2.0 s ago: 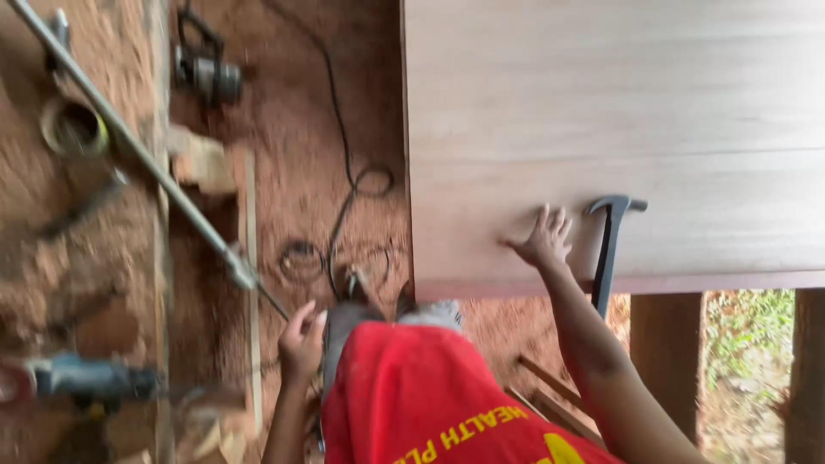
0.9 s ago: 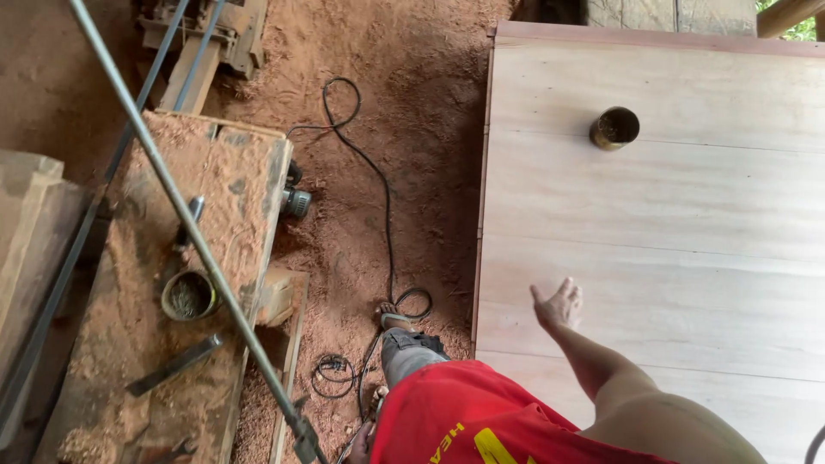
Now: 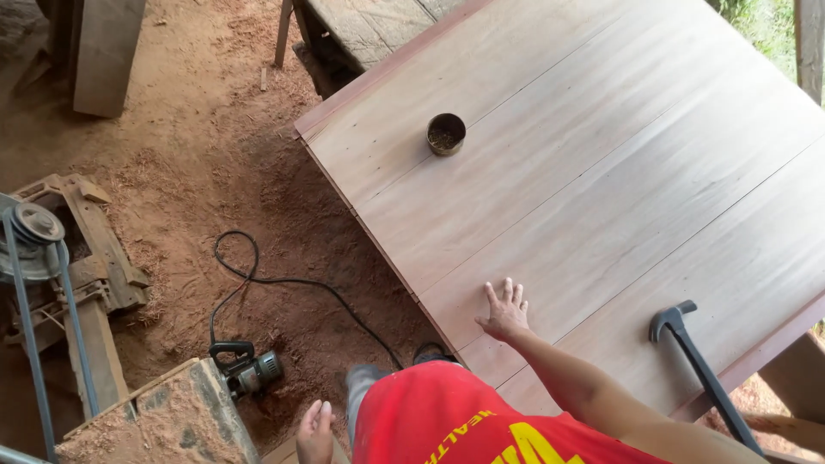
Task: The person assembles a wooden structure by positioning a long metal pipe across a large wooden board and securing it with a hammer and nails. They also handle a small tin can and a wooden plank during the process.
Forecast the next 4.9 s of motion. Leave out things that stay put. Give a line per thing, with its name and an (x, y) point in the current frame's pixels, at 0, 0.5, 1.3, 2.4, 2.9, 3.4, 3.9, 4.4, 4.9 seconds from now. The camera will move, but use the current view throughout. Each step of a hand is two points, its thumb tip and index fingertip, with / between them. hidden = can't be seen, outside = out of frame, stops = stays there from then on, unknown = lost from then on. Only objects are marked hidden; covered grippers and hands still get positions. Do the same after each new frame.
large wooden board: (593, 193) (593, 193) (593, 193) (593, 193) (553, 114) (535, 100) (522, 96) (509, 86) (400, 77)
left hand: (329, 402)/(320, 401) (289, 334)/(283, 336) (277, 114)/(281, 106) (363, 46)/(368, 56) (412, 104)/(403, 111) (412, 83)/(404, 93) (415, 67)/(405, 74) (433, 47)/(425, 56) (393, 33)/(387, 33)
right hand: (477, 321)/(489, 283) (471, 286)/(509, 276) (406, 318)/(403, 337) (361, 239)/(350, 248) unknown

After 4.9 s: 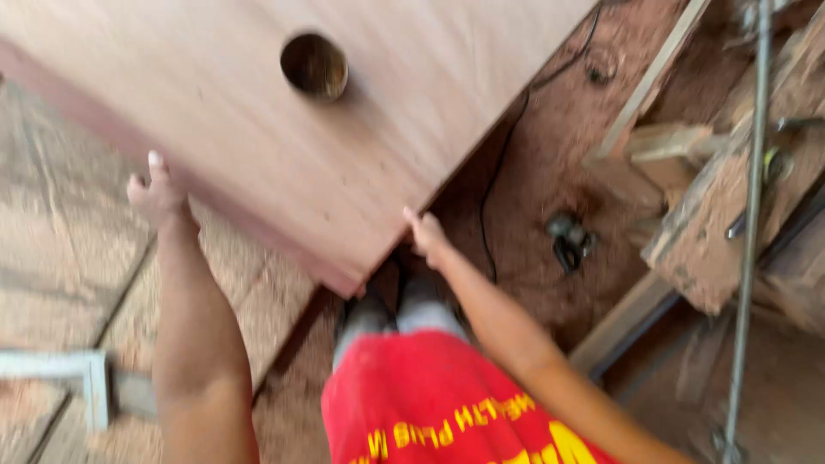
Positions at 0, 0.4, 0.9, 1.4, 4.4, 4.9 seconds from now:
large wooden board: (309, 64) (342, 21) (342, 21) (342, 21) outside outside
left hand: (152, 153)/(150, 170) (312, 228)/(313, 231) (282, 251)/(295, 276) (474, 78)/(456, 66) unknown
right hand: (412, 202)/(407, 212) (495, 254)/(496, 263) (554, 220)/(553, 225) (657, 42)/(649, 47) outside outside

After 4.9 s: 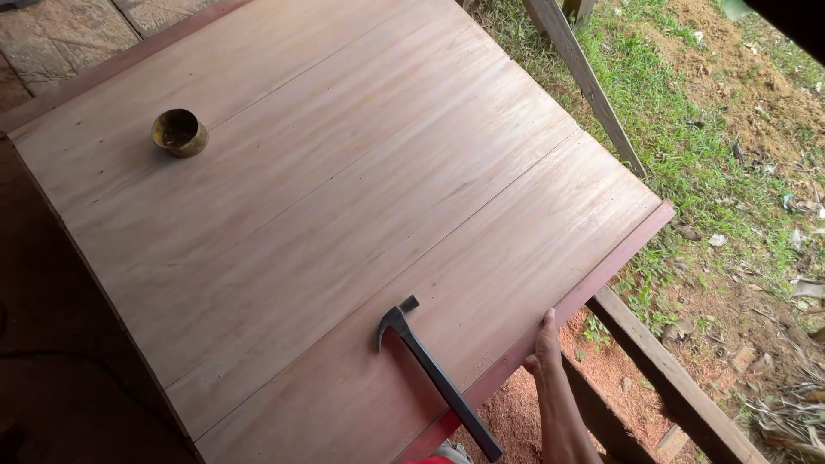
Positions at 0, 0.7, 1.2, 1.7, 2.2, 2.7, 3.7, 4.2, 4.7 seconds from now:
large wooden board: (329, 206) (330, 253) (200, 324) stops
black claw hammer: (433, 374) (433, 374) (434, 328) (428, 349) (433, 362) (450, 332) (352, 405) stops
right hand: (553, 307)/(538, 318) (552, 295)/(535, 305) (499, 350)/(513, 319) (472, 364)/(489, 340) (471, 362)/(488, 331) (475, 325)/(494, 292) outside/(392, 462) unknown

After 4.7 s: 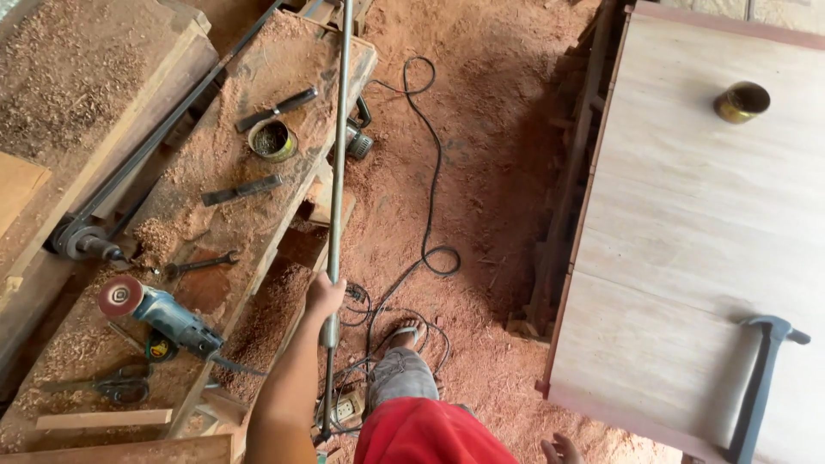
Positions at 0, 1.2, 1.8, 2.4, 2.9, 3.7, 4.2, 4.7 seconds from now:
long metal pipe clamp: (342, 116) (385, 62) (388, 69) (426, 73) (588, 166) (714, 247) (702, 243) (738, 266)
left hand: (343, 284)/(336, 281) (403, 232)/(410, 240) (385, 161)/(391, 180) (414, 180)/(418, 198) (526, 248)/(527, 272) (665, 272)/(659, 292) (653, 275)/(646, 291) (655, 272)/(650, 291)
right hand: (541, 437)/(560, 433) (407, 248)/(426, 232) (406, 299)/(413, 285) (426, 347)/(426, 346) unknown

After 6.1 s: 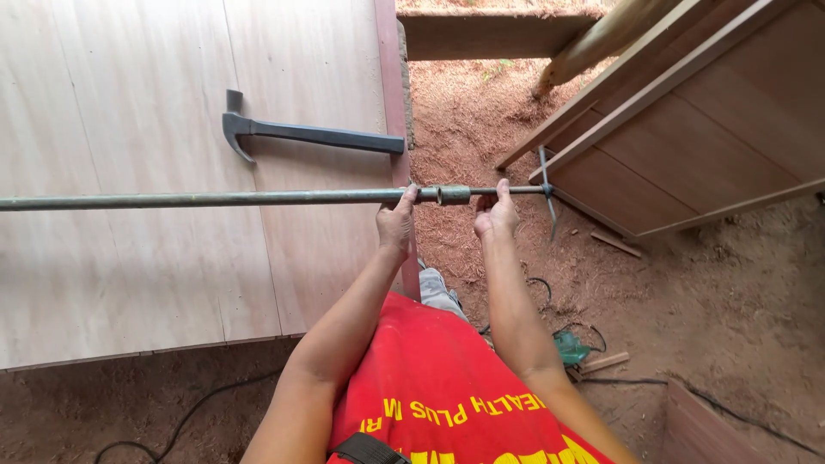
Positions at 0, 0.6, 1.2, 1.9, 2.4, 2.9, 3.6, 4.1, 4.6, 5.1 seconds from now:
long metal pipe clamp: (155, 201) (173, 199) (196, 186) (231, 164) (209, 175) (201, 182) (195, 170) (192, 201) (204, 208) (215, 198)
left hand: (411, 188)/(412, 191) (413, 188)/(418, 204) (419, 179)/(429, 184) (265, 150)/(294, 162) (233, 158)/(265, 164) (302, 155)/(326, 167) (393, 190)/(392, 196) (261, 182)/(260, 204) (234, 194)/(247, 206) (242, 187)/(250, 197)
right hand: (507, 180)/(502, 187) (514, 182)/(506, 184) (519, 176)/(516, 176) (537, 183)/(535, 190) (525, 171)/(521, 175) (520, 156)/(519, 159) (525, 162)/(520, 167) (518, 182)/(506, 179) (541, 188)/(529, 185) (543, 177)/(532, 176)

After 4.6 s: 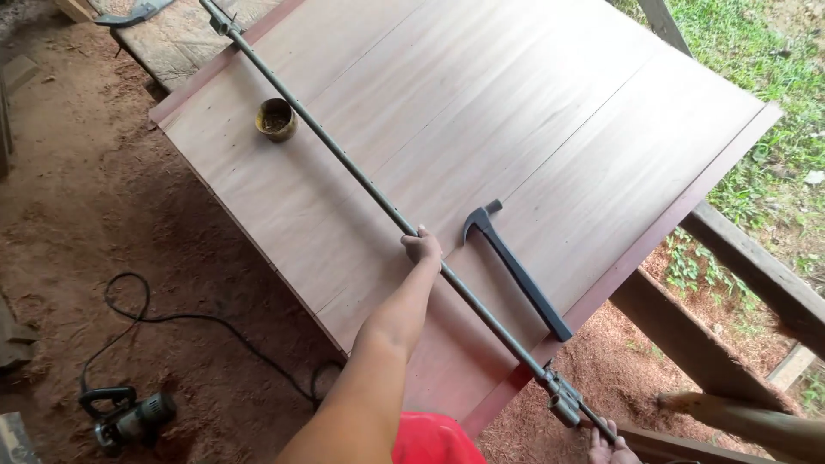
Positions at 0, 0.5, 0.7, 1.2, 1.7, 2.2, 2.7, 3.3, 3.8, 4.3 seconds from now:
long metal pipe clamp: (387, 209) (401, 210) (387, 205) (421, 221) (420, 220) (407, 220) (378, 245) (393, 211) (395, 208) (389, 206)
left hand: (420, 221)/(417, 235) (430, 222)/(426, 232) (417, 222)/(409, 232) (422, 223)/(429, 230) (422, 227)/(430, 232) (414, 226)/(417, 233) (368, 218)/(373, 224) (395, 205)/(392, 213) (396, 202)/(393, 210) (403, 205)/(400, 212)
right hand: (624, 434)/(614, 421) (635, 428)/(625, 417) (613, 424)/(607, 418) (645, 414)/(629, 417) (642, 412)/(631, 416) (640, 423)/(629, 420) (644, 440)/(642, 437) (624, 441)/outside outside/(654, 438) (653, 400)/(644, 419)

